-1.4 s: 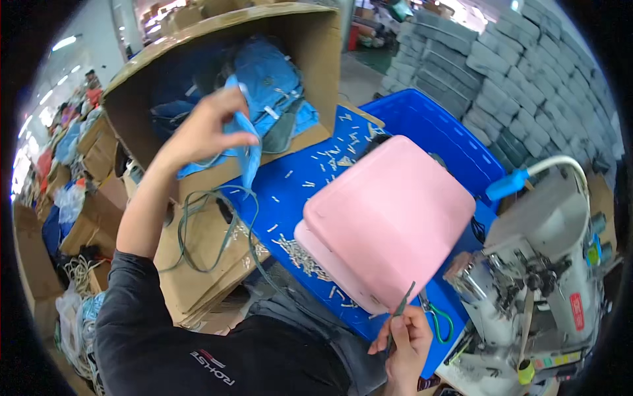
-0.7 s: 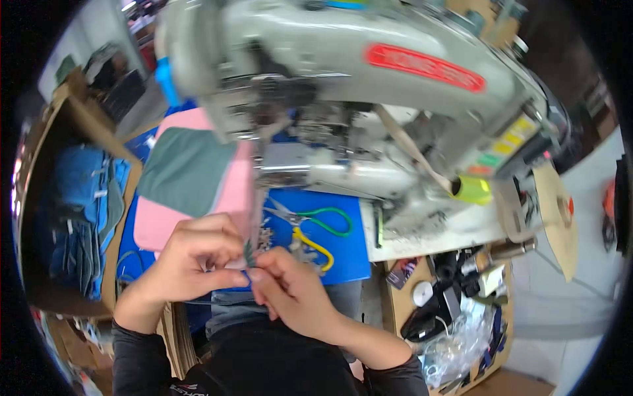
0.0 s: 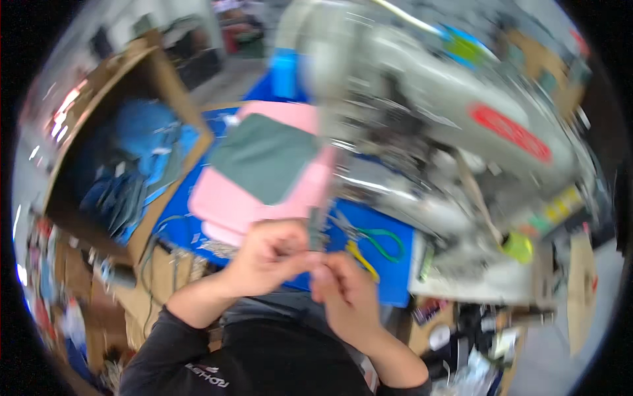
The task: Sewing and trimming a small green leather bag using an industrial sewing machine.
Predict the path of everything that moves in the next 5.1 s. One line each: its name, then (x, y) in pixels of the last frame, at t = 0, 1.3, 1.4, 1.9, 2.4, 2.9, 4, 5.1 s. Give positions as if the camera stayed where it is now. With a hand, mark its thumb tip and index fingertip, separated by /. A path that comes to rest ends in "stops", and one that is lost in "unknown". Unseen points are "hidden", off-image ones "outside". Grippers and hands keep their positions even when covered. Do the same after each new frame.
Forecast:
long green binding strip: (315, 238) (274, 266) (296, 274) (339, 279) (361, 304) (335, 284) (337, 295) (304, 214)
scissors with green and yellow handles: (358, 238) (358, 238) (358, 238) (358, 238) (358, 238) (358, 238) (358, 238) (369, 316)
left hand: (319, 257)/(306, 260) (270, 252)/(285, 226) (287, 291)/(308, 234) (309, 271)/(323, 270) (230, 268)/(226, 272) (173, 223)/(166, 233) (280, 294)/(293, 301) (267, 216)/(277, 218)
right hand: (317, 269)/(312, 269) (278, 279)/(280, 273) (288, 280)/(289, 271) (312, 272)/(310, 258) (517, 297)/(501, 289) (570, 303)/(565, 294) (564, 287)/(552, 271) (386, 309)/(380, 314)

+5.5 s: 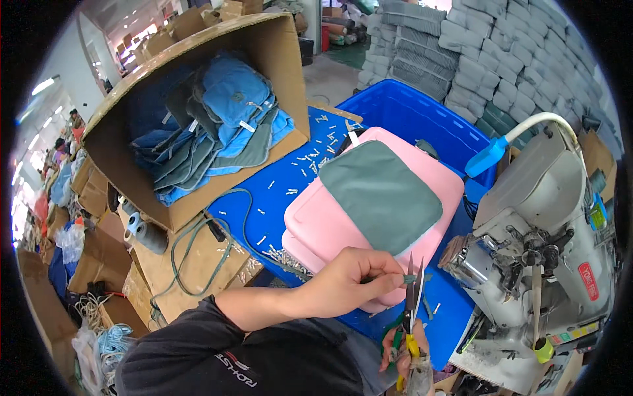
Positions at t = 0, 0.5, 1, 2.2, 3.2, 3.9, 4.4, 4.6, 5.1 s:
green fabric bag panel with blue backing: (381, 195) (381, 195) (381, 195) (381, 195) (381, 195) (382, 199) (375, 239) (374, 244) (380, 265)
long green binding strip: (404, 280) (388, 276) (249, 241) (249, 241) (414, 290) (411, 308) (422, 312) (416, 310) (413, 297)
scissors with green and yellow handles: (408, 322) (430, 342) (443, 316) (447, 305) stops
green binding offcut: hidden (427, 274) (428, 284) (330, 215) hidden hidden hidden hidden hidden
left hand: (397, 280)/(400, 284) (382, 280)/(387, 281) (427, 272)/(433, 246) (388, 161)/(373, 157) (418, 277)/(409, 283) (406, 220)/(407, 192) (416, 244)/(430, 230) (410, 243)/(424, 232) (438, 256)/(436, 244)
right hand: (400, 353)/(395, 330) (412, 358)/(433, 350) (436, 338)/(454, 324) (435, 343)/(443, 333) (411, 306)/(406, 305) (413, 326)/(404, 324) (423, 327)/(419, 328) (417, 318)/(414, 318) (417, 301)/(418, 309)

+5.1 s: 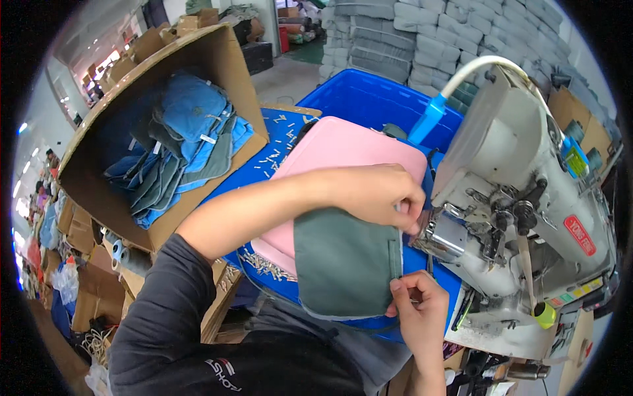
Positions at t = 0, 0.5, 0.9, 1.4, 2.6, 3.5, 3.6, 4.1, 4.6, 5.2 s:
green fabric bag panel with blue backing: (348, 252) (340, 260) (340, 258) (342, 259) (346, 266) (349, 253) (350, 250) (374, 236) (383, 226) (388, 205)
long green binding strip: (395, 280) (383, 283) (383, 282) (388, 282) (392, 287) (414, 281) (416, 277) (423, 280) (418, 287) (412, 300)
left hand: (407, 234)/(404, 223) (422, 241)/(410, 229) (414, 250)/(416, 242) (406, 232)/(413, 224) (388, 259)/(385, 248) (409, 247)/(404, 238) (411, 243)/(407, 235) (426, 221)/(425, 220) (432, 212)/(454, 211) (406, 242)/(417, 224)
right hand: (394, 284)/(397, 292) (386, 288)/(387, 296) (384, 288)/(387, 296) (387, 290)/(392, 297) (394, 296)/(398, 302) (405, 283)/(403, 294) (409, 278)/(405, 290) (428, 253)/(418, 261) (433, 244)/(419, 252) (423, 267)/(413, 263)

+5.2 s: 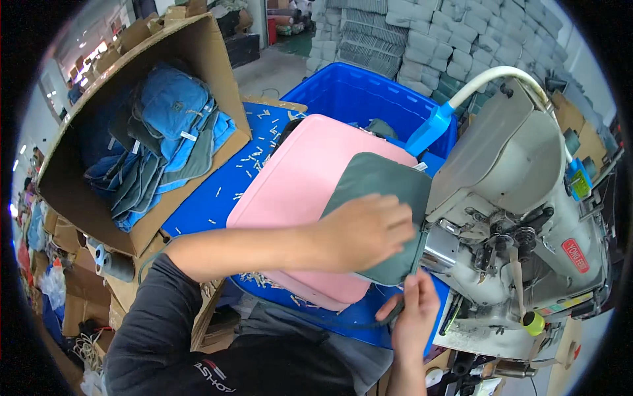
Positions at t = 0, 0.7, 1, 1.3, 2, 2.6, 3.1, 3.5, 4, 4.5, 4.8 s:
green fabric bag panel with blue backing: (378, 213) (374, 214) (374, 211) (374, 204) (376, 196) (359, 203) (350, 218) (349, 224) (354, 220) (360, 208) (362, 207)
long green binding strip: (401, 305) (362, 305) (386, 314) (389, 314) (364, 283) (372, 296) (375, 292) (377, 296) (380, 300) (385, 306) (403, 297)
left hand: (395, 250)/(408, 232) (396, 278)/(409, 264) (387, 293)/(407, 279) (390, 286)/(409, 271) (390, 252)/(410, 245) (394, 266)/(410, 253) (388, 268)/(414, 259) (392, 269)/(416, 259) (395, 283)/(417, 268) (401, 288)/(418, 273) (367, 350)/(392, 338)
right hand: (413, 276)/(402, 270) (413, 287)/(400, 286) (399, 273)/(397, 279) (406, 262)/(402, 268) (389, 254)/(384, 259) (405, 255)/(398, 258) (405, 255)/(399, 258) (404, 262)/(401, 268) (415, 262)/(408, 265) (423, 256)/(417, 258) (409, 291)/(395, 296)

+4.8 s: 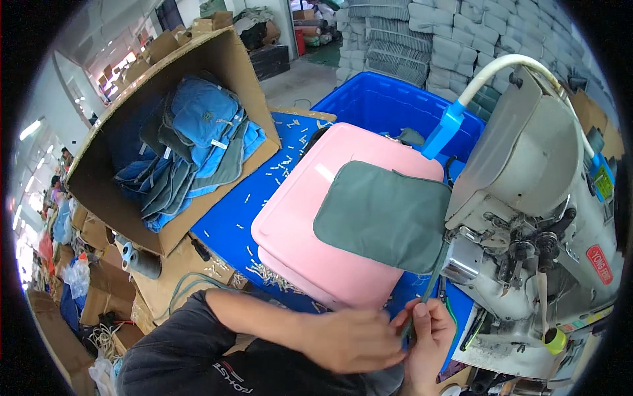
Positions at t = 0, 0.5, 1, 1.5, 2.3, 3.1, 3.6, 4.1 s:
green fabric bag panel with blue backing: (382, 217) (380, 218) (378, 214) (378, 211) (369, 229) (375, 266) (382, 258) (386, 239)
long green binding strip: (418, 309) (412, 317) (403, 314) (394, 296) (401, 306) (412, 320) (402, 339) (404, 329)
left hand: (377, 361)/(403, 351) (417, 280)/(434, 272) (409, 284)/(431, 275) (407, 258)/(430, 254) (410, 270)/(432, 262) (406, 289)/(430, 275) (408, 308)/(425, 295) (413, 305)/(433, 288)
right hand: (425, 303)/(412, 308) (398, 337)/(394, 332) (418, 273)/(418, 277) (411, 264)/(410, 273) (416, 270)/(417, 273) (430, 272)/(428, 269) (427, 281)/(436, 268) (435, 275)/(439, 267)

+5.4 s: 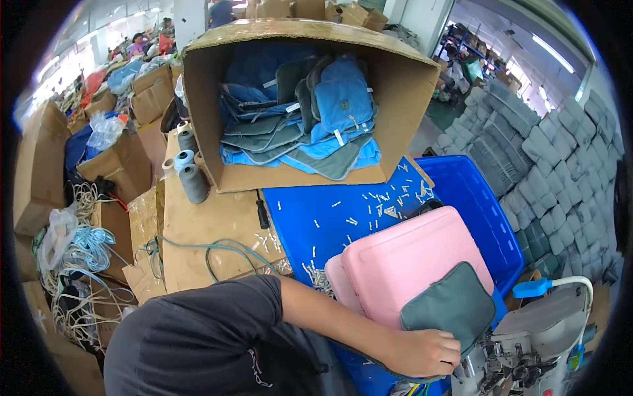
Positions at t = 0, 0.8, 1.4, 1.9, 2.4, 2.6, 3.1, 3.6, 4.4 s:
green fabric bag panel with blue backing: (450, 312) (446, 311) (449, 313) (458, 303) (462, 303) (456, 303) (453, 302) (438, 304) (434, 311)
long green binding strip: (405, 376) (412, 379) (404, 375) (409, 366) (406, 354) (402, 356) (403, 349) (404, 351) (407, 361)
left hand: (437, 376)/(444, 369) (433, 374)/(444, 370) (426, 365)/(443, 366) (431, 359)/(450, 357) (441, 344)/(456, 348) (438, 348)/(454, 353) (439, 344)/(455, 349) (439, 346)/(457, 349) (440, 357)/(456, 356)
right hand: outside outside (433, 365)/(432, 363) (445, 354)/(447, 349) (439, 346)/(430, 349) (440, 349)/(435, 349) (436, 346)/(433, 346) (440, 351)/(436, 351) (422, 366)/(418, 364)

